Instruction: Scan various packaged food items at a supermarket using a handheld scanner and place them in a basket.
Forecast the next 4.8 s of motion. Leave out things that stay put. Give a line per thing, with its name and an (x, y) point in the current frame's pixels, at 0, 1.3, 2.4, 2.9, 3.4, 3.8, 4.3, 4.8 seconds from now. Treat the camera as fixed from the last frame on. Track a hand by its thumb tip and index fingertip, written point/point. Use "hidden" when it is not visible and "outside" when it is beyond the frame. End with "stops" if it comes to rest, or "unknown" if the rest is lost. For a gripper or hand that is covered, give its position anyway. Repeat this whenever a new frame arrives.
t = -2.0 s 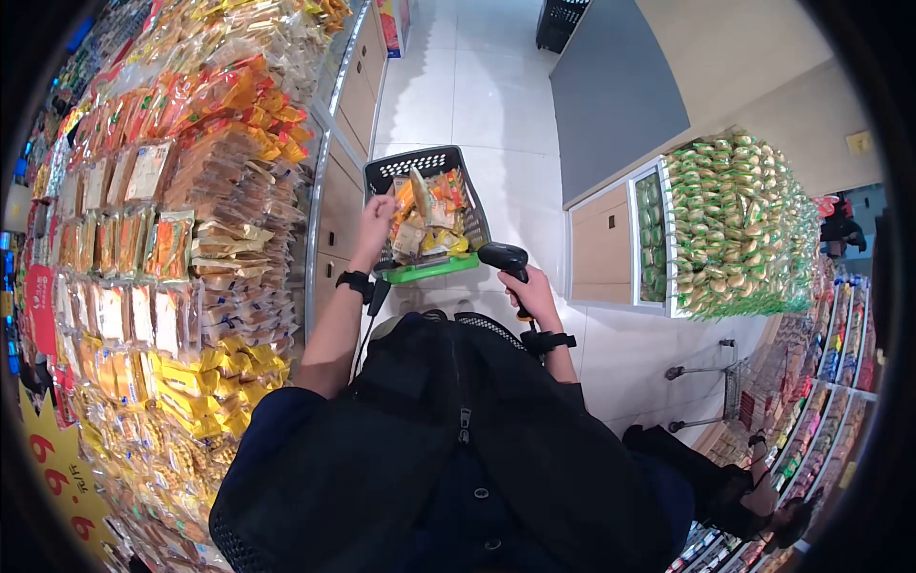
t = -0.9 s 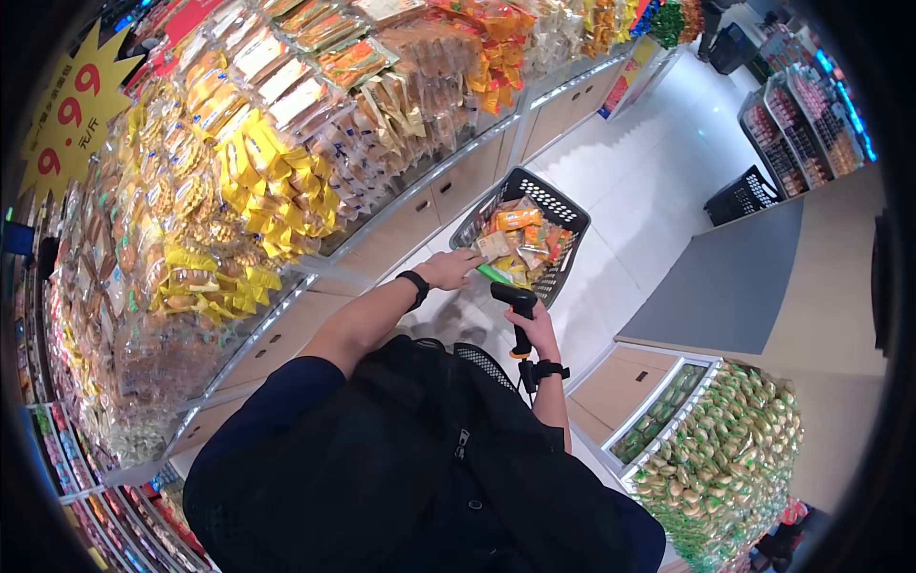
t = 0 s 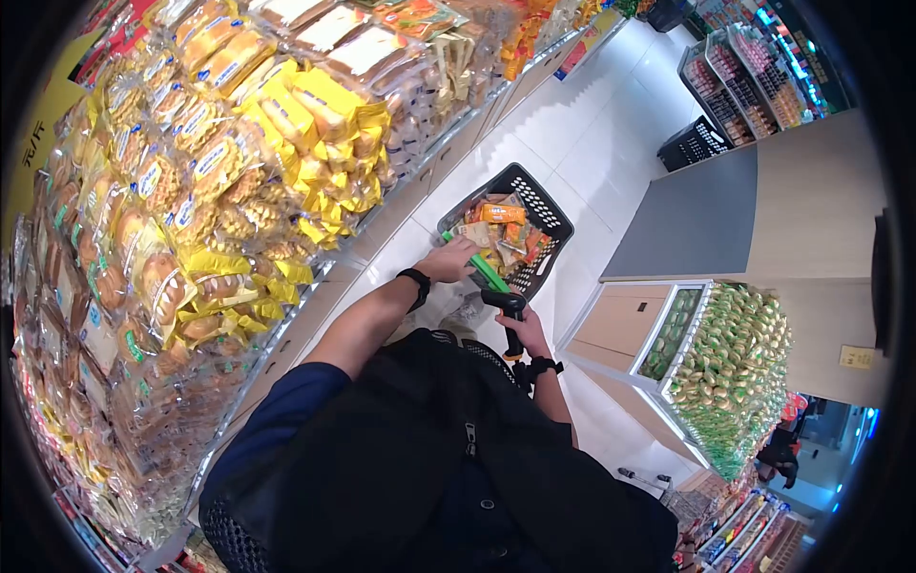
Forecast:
black handheld barcode scanner: (507, 305) (424, 407) (356, 474) (338, 498) (320, 502) (284, 497) (286, 487) (295, 491)
black shopping basket with green handle: (505, 233) (438, 309) (404, 363) stops
wrapped bread with pink label: hidden hidden (102, 436) (102, 436) (102, 436) (102, 436) (102, 435) (91, 468)
left hand: (471, 268)/(477, 249) (391, 395)/(398, 367) (330, 450)/(334, 443) (291, 488)/(295, 480) (165, 502)/(165, 496) (119, 497)/(110, 485) (118, 457)/(89, 439) (109, 490)/(84, 475)
right hand: (497, 314)/(503, 297) (417, 419)/(432, 397) (349, 484)/(364, 473) (333, 504)/(348, 495) (314, 509)/(321, 505) (282, 506)/(289, 500) (283, 496)/(291, 489) (292, 500)/(300, 494)

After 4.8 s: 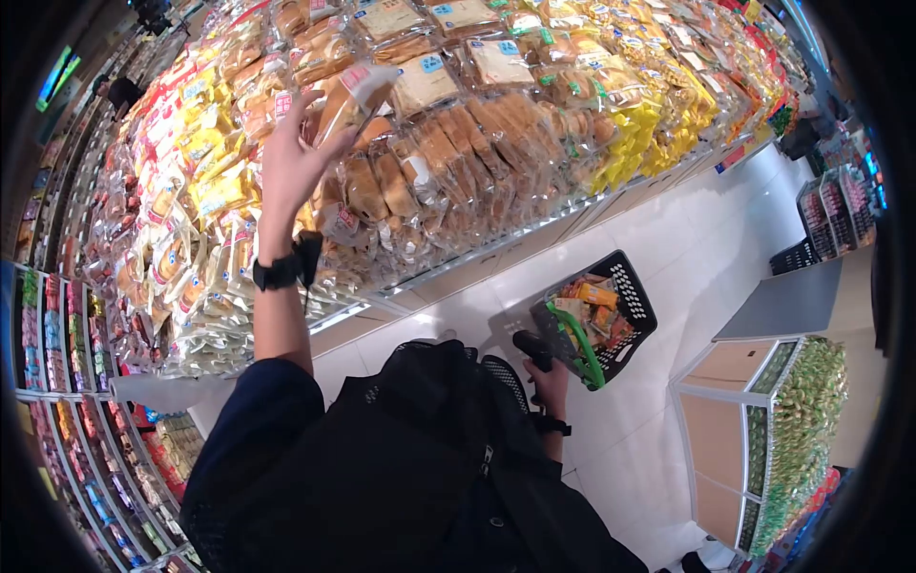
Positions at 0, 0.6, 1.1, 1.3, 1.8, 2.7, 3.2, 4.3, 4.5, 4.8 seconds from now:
black handheld barcode scanner: (534, 350) (620, 343) (607, 361) (603, 358) (613, 372) (649, 391) (627, 385) (637, 360) (644, 356) (648, 356)
black shopping basket with green handle: (595, 317) (595, 317) (595, 317) (595, 317) (595, 317) (595, 317) (595, 317) (610, 311) (617, 304) (624, 303)
wrapped bread with pink label: (352, 102) (548, 251) (575, 299) (581, 302) (595, 321) (642, 309) (609, 306) hidden hidden hidden
left hand: (353, 138)/(323, 92) (544, 250)/(550, 247) (579, 275)/(574, 293) (581, 283)/(577, 299) (602, 306)/(593, 317) (630, 315)/(642, 286) (605, 315)/(606, 294) (589, 327)/(592, 324) (596, 323)/(600, 319) (611, 330)/(613, 322)
right hand: (526, 358)/(532, 358) (614, 347)/(608, 344) (594, 373)/(600, 360) (589, 374)/(595, 362) (602, 386)/(606, 375) (639, 397)/(637, 400) (619, 383)/(616, 395) (630, 363)/(626, 368) (636, 361)/(632, 364) (643, 362)/(639, 363)

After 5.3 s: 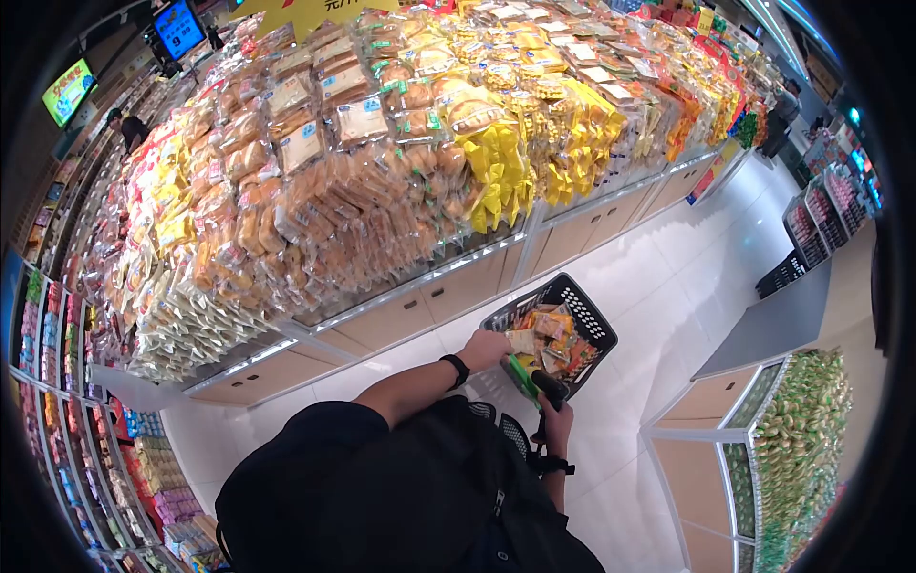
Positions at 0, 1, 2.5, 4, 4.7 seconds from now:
black handheld barcode scanner: (551, 390) (567, 344) (596, 311) (589, 272) (641, 329)
black shopping basket with green handle: (550, 340) (574, 315) stops
wrapped round bun with green label: (419, 125) (419, 125) (436, 117) (554, 212) (569, 270)
left hand: (504, 354)/(506, 350) (371, 154)/(370, 153) (428, 124)/(414, 108) (546, 216)/(537, 206) (569, 255)/(562, 252)
right hand: (540, 392)/(542, 398) (560, 344)/(555, 351) (589, 312)/(586, 318) (576, 284)/(576, 287) (633, 336)/(632, 344)

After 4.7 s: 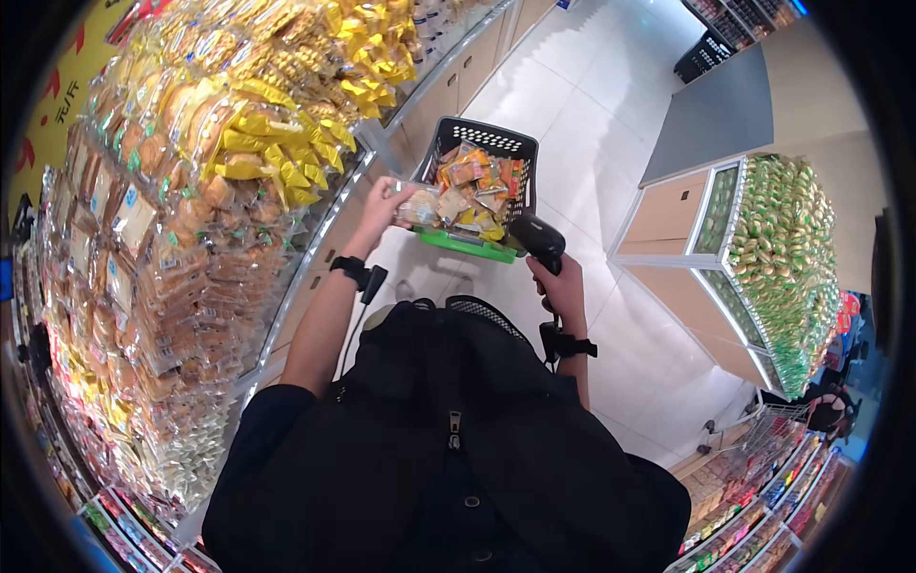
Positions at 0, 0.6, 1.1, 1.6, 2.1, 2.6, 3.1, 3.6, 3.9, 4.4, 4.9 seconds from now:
black handheld barcode scanner: (538, 241) (542, 253) (483, 253) (473, 257) (455, 273) (439, 286) (431, 284) (430, 291) (418, 297) (428, 295) (479, 264)
wrapped round bun with green label: (419, 205) (473, 167) hidden hidden hidden hidden hidden hidden hidden hidden hidden
wrapped toast sandwich with blue label: (135, 222) (135, 222) (135, 222) (135, 222) (135, 222) (135, 222) (121, 221) (92, 269) (144, 276) (268, 220) (362, 212)
left hand: (411, 184)/(403, 183) (439, 183)/(442, 182) (313, 245)/(313, 243) (231, 296)/(218, 284) (122, 280)/(113, 280) (142, 249)/(116, 246) (120, 248)/(110, 242) (85, 298)/(84, 294) (111, 315)/(106, 315) (221, 214)/(224, 215) (309, 187)/(310, 192)
right hand: (530, 256)/(534, 261) (537, 268)/(542, 272) (479, 267)/(478, 259) (470, 271)/(467, 263) (446, 287)/(452, 273) (429, 297)/(439, 288) (426, 299)/(433, 287) (427, 305)/(433, 287) (414, 312)/(424, 271) (426, 312)/(431, 284) (472, 285)/(477, 273)

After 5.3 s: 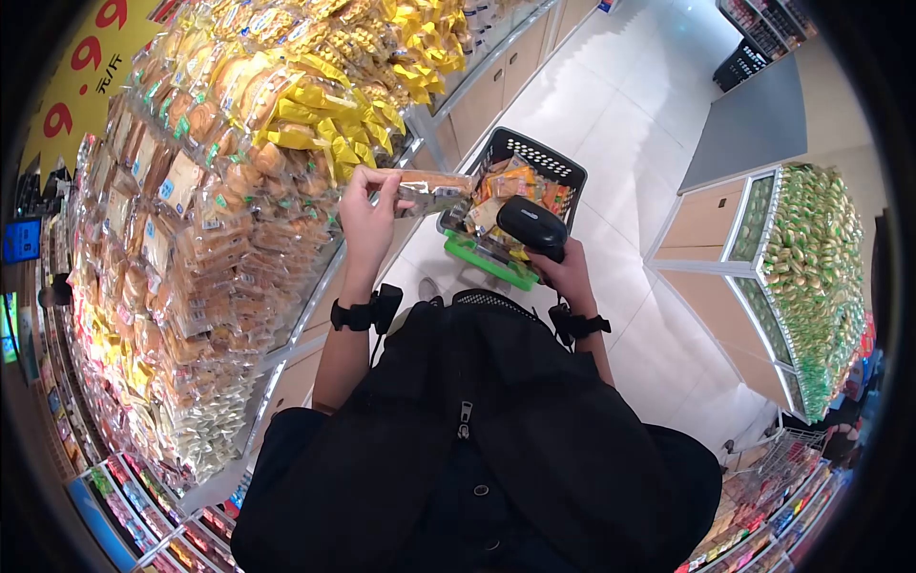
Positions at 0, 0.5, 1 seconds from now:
wrapped toast sandwich with blue label: (431, 192) (460, 194) (493, 200)
left hand: (394, 170)/(392, 179) (433, 183)/(425, 198) (465, 211)/(455, 229)

